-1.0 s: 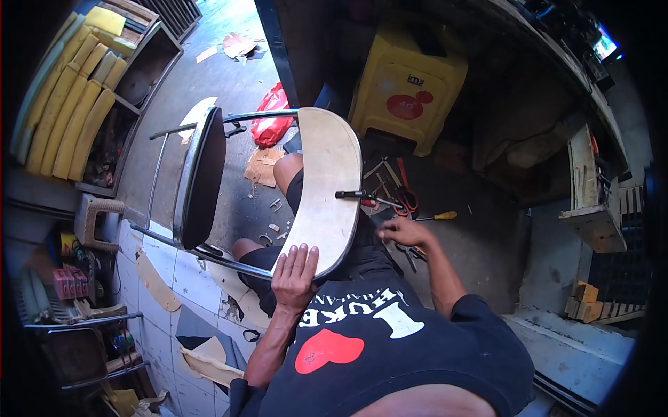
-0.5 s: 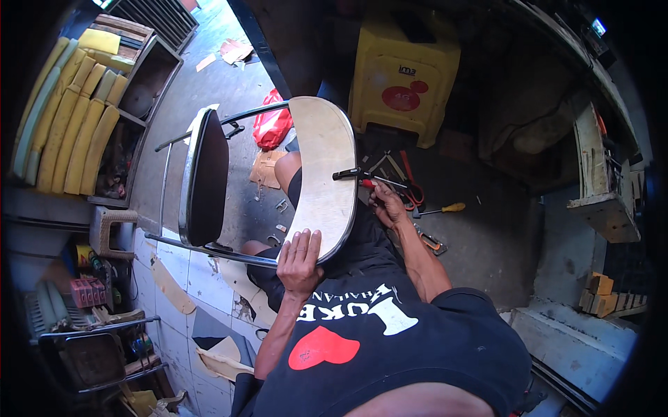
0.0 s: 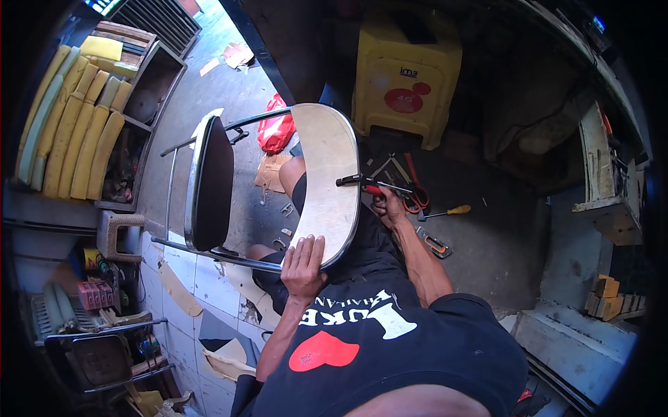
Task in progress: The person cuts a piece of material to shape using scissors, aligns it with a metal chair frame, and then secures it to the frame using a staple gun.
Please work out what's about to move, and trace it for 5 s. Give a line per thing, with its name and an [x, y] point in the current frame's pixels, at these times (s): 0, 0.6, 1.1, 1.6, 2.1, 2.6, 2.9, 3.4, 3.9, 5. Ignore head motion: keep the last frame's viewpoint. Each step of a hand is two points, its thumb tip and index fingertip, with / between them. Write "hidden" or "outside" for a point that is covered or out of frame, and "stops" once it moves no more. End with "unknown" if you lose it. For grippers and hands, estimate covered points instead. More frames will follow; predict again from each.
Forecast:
metal chair with plywood backrest: [215, 186] [215, 186] [212, 192] [210, 193] [213, 189] [211, 191] [220, 184] [216, 192] [219, 176] [201, 210]
black clamp with red handle: [360, 180] [361, 181] [362, 179] [357, 181] [361, 180] [359, 184] [367, 176] [351, 168] [350, 81] [336, 80]
left hand: [316, 266]/[320, 238] [317, 265]/[321, 238] [308, 280]/[296, 249] [326, 274]/[311, 238] [318, 269]/[314, 237] [317, 268]/[311, 242] [276, 265]/[252, 257] [259, 259]/[271, 254] [295, 253]/[304, 239] [305, 264]/[320, 248]
right hand: [382, 185]/[376, 193] [375, 203]/[372, 205] [384, 224]/[389, 218] [364, 158]/[360, 150] [310, 106]/[310, 102] [311, 110]/[310, 103] [331, 106]/[340, 104] [317, 78]/[328, 83] outside/[301, 7] outside

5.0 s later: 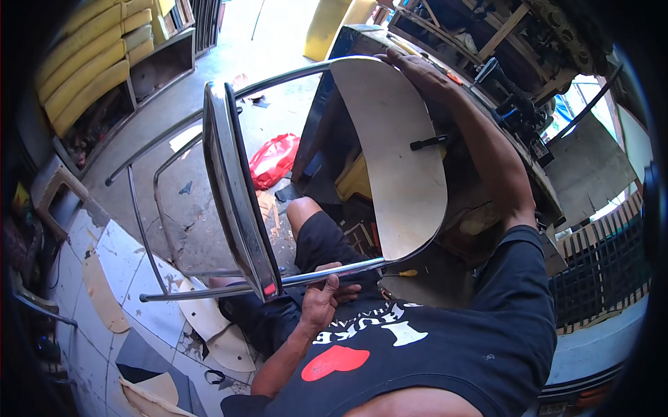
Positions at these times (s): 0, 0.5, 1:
metal chair with plywood backrest: [240, 193] [229, 207] [235, 210]
black clamp with red handle: [430, 143] [433, 149] [435, 160]
left hand: [330, 276]/[338, 266] [325, 283]/[335, 272] [320, 286]/[329, 276]
right hand: [387, 51]/[381, 64] [404, 44]/[377, 55] [415, 54]/[385, 69]

